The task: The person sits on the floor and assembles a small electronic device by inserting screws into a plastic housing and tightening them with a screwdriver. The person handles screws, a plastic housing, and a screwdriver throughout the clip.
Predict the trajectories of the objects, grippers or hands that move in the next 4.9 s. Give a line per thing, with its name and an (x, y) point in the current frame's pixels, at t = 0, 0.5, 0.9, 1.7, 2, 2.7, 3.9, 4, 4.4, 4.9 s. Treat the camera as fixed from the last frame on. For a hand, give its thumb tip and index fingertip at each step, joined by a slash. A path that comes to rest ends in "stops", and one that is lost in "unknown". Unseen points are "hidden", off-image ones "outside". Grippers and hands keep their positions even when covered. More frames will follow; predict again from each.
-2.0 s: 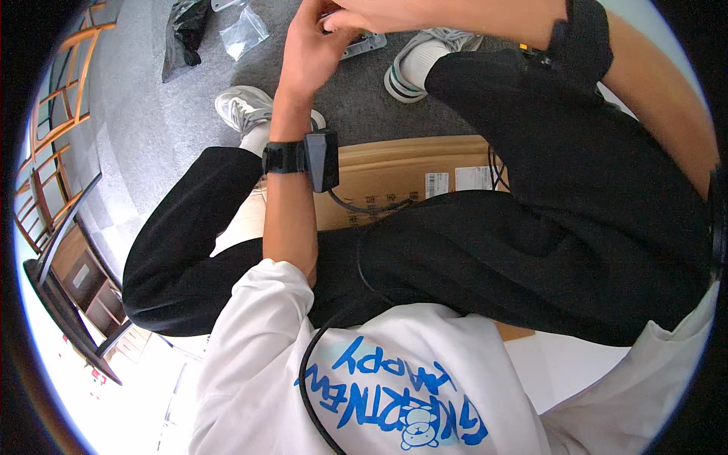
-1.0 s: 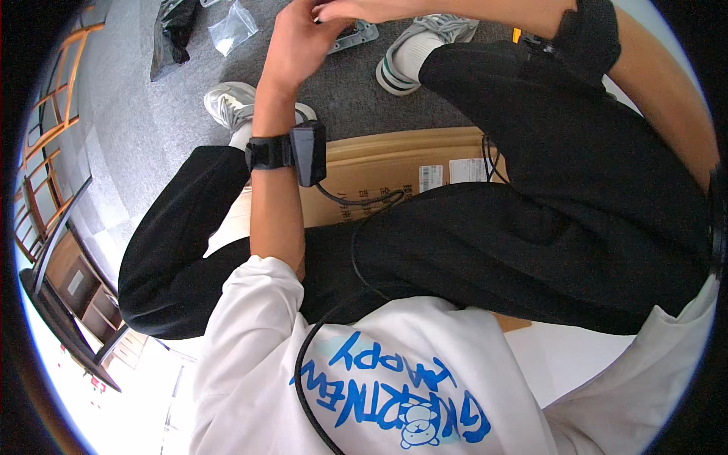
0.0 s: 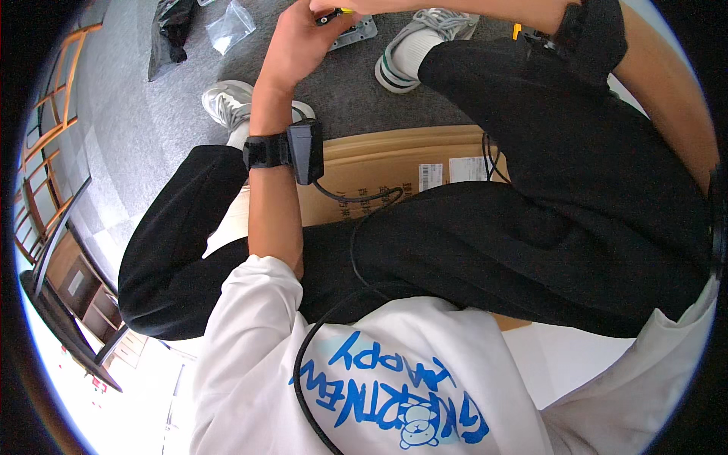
black and yellow screwdriver: (333, 14) (334, 13) (345, 10) (335, 11) (339, 10) (346, 10) (351, 8) (352, 8) (350, 9) (342, 12)
left hand: (350, 19)/outside (350, 17)/outside (351, 14)/outside (354, 12)/outside (359, 13)/outside (364, 10)/outside (364, 11)/outside (365, 13)/outside (363, 10)/outside (359, 11)/outside

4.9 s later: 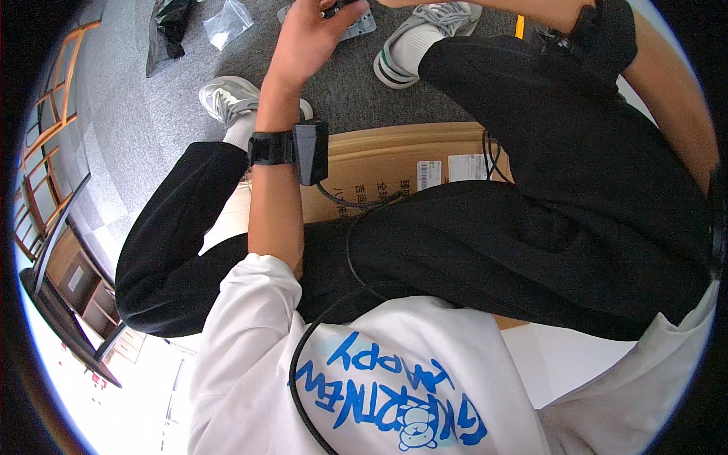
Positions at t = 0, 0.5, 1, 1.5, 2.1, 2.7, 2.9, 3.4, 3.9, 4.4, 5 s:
black and yellow screwdriver: (339, 7) (340, 9) (335, 9) (337, 8) (341, 9) outside outside outside outside outside outside
right hand: outside outside outside outside outside outside outside outside outside outside outside/(315, 8)

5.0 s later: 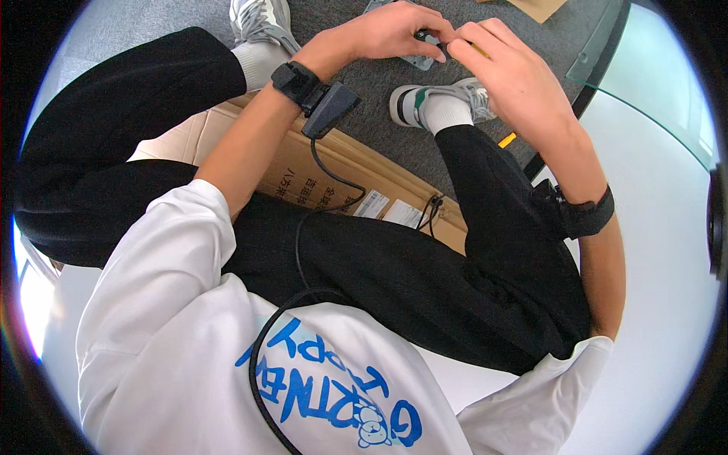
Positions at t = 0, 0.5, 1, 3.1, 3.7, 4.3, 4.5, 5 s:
black and yellow screwdriver: (469, 49) (473, 61) (487, 56) (457, 78) (456, 70) (465, 72) (465, 69) (462, 66)
left hand: (433, 53)/(450, 40) (378, 6)/outside (367, 40)/(369, 8) (388, 53)/(380, 45) (392, 45)/(394, 42) (394, 46)/(402, 42) (390, 45)/(400, 41) (387, 43)/(400, 37)
right hand: (487, 71)/(453, 44) (492, 66)/(473, 43) (490, 69)/(474, 48) (468, 92)/(476, 90) (460, 80)/(473, 77) (466, 78)/(477, 74) (468, 75)/(477, 81) (463, 72)/(472, 77)

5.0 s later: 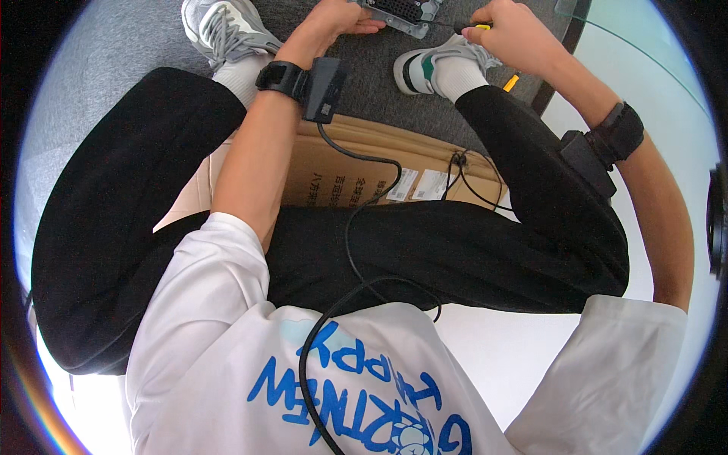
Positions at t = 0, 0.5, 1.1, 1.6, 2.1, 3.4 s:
black and yellow screwdriver: (468, 26) (467, 29) (453, 28) (467, 24) (495, 25) (447, 17)
grey metal plate with black plastic housing: (398, 9) (399, 7) (396, 5) outside stops
left hand: (370, 10)/(381, 0) (369, 10)/outside (365, 8)/outside (362, 9)/(357, 1) (373, 25)/(360, 39) (371, 12)/(359, 26)
right hand: (471, 34)/(479, 35) (469, 33)/(480, 37) (458, 30)/(465, 30) (465, 32)/(472, 24) (519, 47)/(492, 11) (453, 25)/(447, 12)

